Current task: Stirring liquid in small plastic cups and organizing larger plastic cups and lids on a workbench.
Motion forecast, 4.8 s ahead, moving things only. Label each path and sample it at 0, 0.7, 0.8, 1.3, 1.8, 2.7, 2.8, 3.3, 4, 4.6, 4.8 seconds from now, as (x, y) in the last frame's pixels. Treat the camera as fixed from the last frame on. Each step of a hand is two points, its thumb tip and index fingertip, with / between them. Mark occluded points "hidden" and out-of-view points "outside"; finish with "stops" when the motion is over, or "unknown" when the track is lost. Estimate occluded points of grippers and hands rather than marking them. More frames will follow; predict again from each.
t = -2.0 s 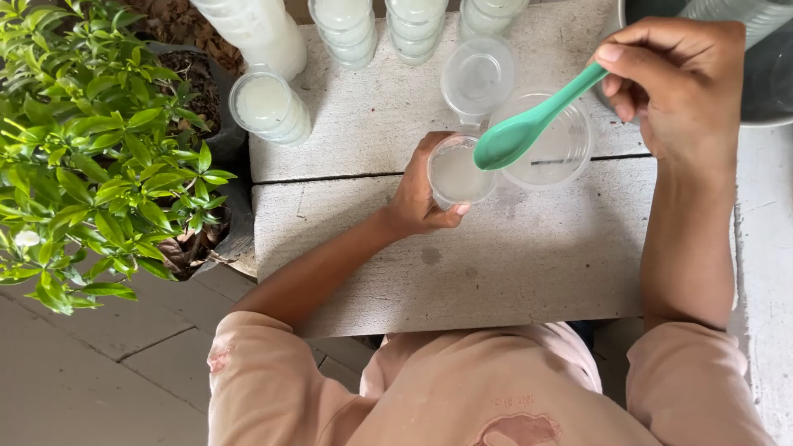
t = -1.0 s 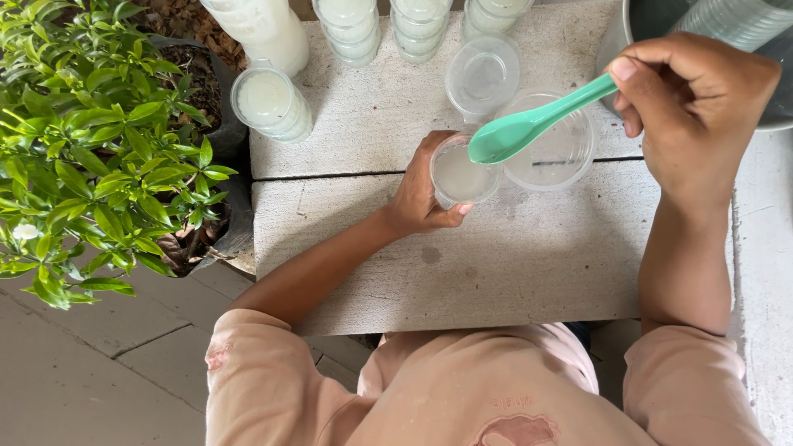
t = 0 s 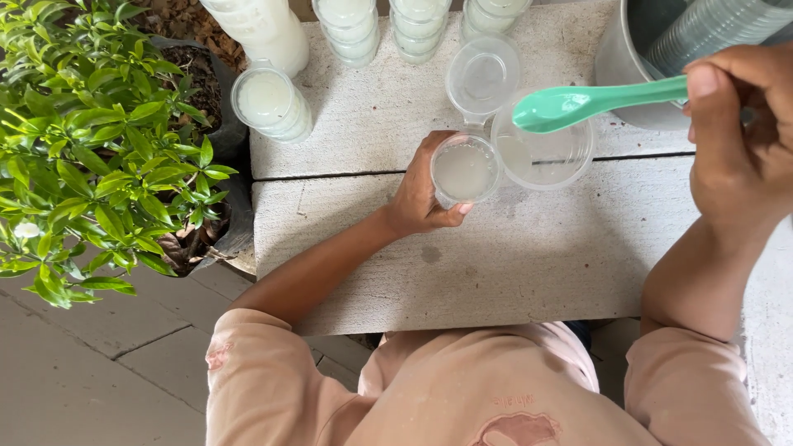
green plastic spoon: (595, 99) (523, 133) (522, 134) (550, 129) (567, 124) (573, 123) (572, 123) (545, 120) (544, 127) (538, 136) (574, 114)
right hand: (712, 63)/(697, 69) (544, 117)/(545, 126) (546, 118)/(540, 123) (595, 64)/(592, 85) (616, 51)/(616, 52) (624, 48)/(624, 53) (625, 47)/(626, 54) (621, 48)/(618, 67) (635, 81)/(619, 97) (620, 121)/(612, 122) (677, 103)/(663, 100)

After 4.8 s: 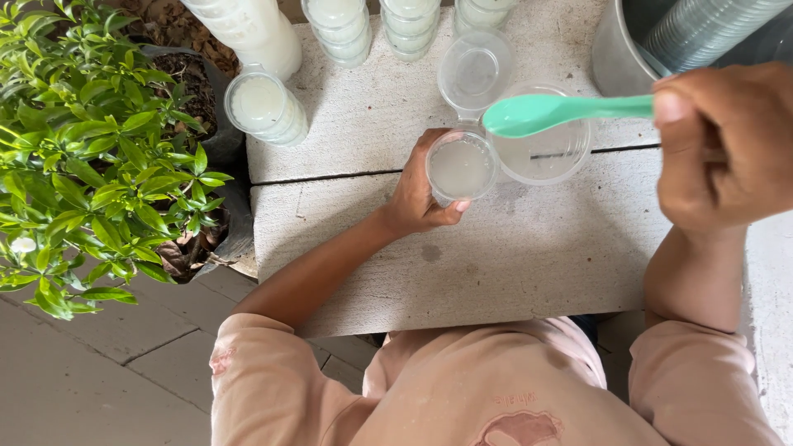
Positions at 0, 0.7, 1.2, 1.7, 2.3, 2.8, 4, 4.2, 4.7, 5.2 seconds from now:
green plastic spoon: (565, 109) (535, 121) (525, 128) (521, 139) (556, 123) (568, 114) (534, 116) (534, 118) (532, 124) (521, 144)
right hand: (669, 94)/(656, 91) (567, 96)/(566, 104) (551, 98)/(553, 111) (541, 114)/(532, 116) (601, 50)/(604, 58) (626, 35)/(624, 33) (613, 46)/(610, 66) (619, 48)/(613, 70) (618, 61)/(615, 92) (603, 145)/(590, 146)

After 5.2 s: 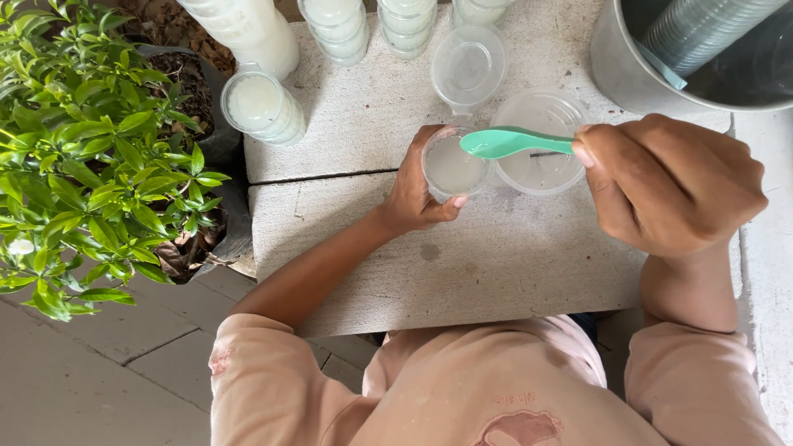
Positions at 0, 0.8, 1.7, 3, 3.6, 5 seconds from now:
green plastic spoon: (519, 140) (527, 126) (526, 116) (540, 120) (560, 113) (542, 108)
right hand: (602, 140)/(589, 142) (554, 110)/(554, 118) (558, 92)/(559, 100) (582, 70)/(575, 70) (615, 50)/(620, 39) (624, 50)/(627, 65)

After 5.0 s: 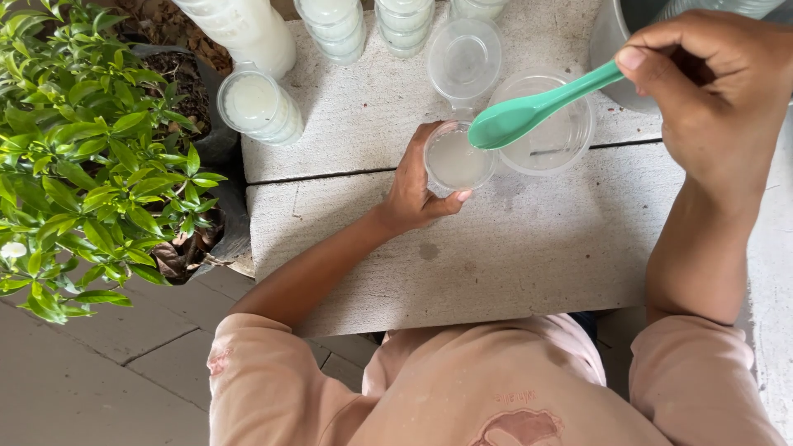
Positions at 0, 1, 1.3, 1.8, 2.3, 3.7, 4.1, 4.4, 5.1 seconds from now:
green plastic spoon: (540, 105) (534, 115) (588, 84) (537, 117) (520, 126) (570, 109) (561, 109) (542, 116) (538, 114)
right hand: (623, 46)/(626, 62) (624, 81)/(614, 89) (691, 52)/(680, 63) (557, 98)/(563, 111) (552, 102)/(537, 108) (629, 35)/(627, 32) (631, 31)/(630, 35) (620, 42)/(618, 62) (631, 53)/(622, 80)

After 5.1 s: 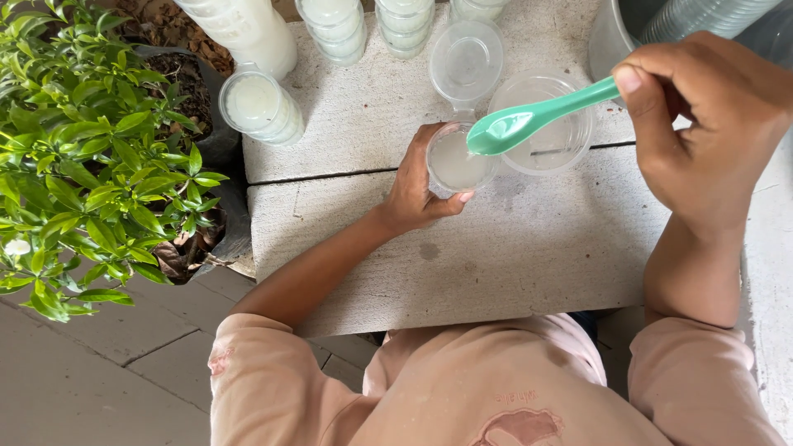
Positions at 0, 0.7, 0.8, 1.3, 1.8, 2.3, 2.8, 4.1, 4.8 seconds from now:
green plastic spoon: (538, 114) (554, 100) (578, 90) (532, 116) (521, 135) (554, 117) (570, 110) (550, 108) (535, 128)
right hand: (630, 53)/(621, 79) (658, 81)/(642, 89) (688, 62)/(676, 81) (563, 105)/(562, 119) (539, 118)/(533, 122) (606, 43)/(609, 64) (621, 36)/(622, 32) (625, 33)/(627, 40) (618, 91)/(609, 109)

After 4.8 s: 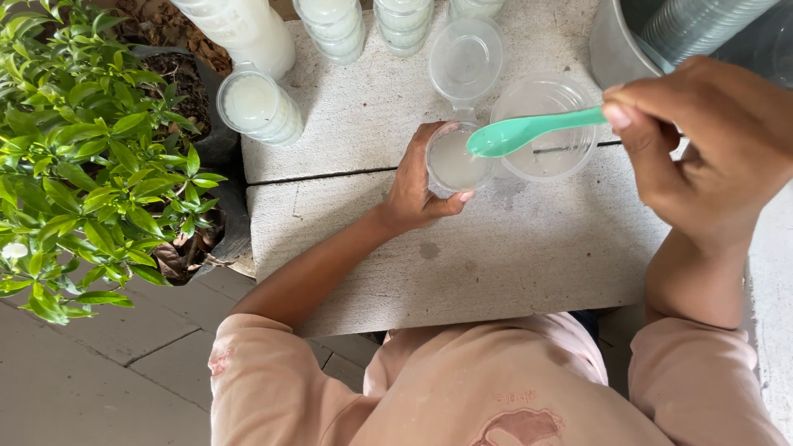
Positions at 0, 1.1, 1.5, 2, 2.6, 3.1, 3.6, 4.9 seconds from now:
green plastic spoon: (534, 126) (527, 124) (524, 130) (544, 122) (568, 110) (570, 109) (556, 105) (536, 116)
right hand: (618, 88)/(608, 107) (552, 114)/(560, 138) (552, 108)/(543, 113) (589, 57)/(586, 68) (629, 33)/(631, 37) (640, 26)/(640, 40) (638, 28)/(634, 35) (620, 55)/(619, 74)

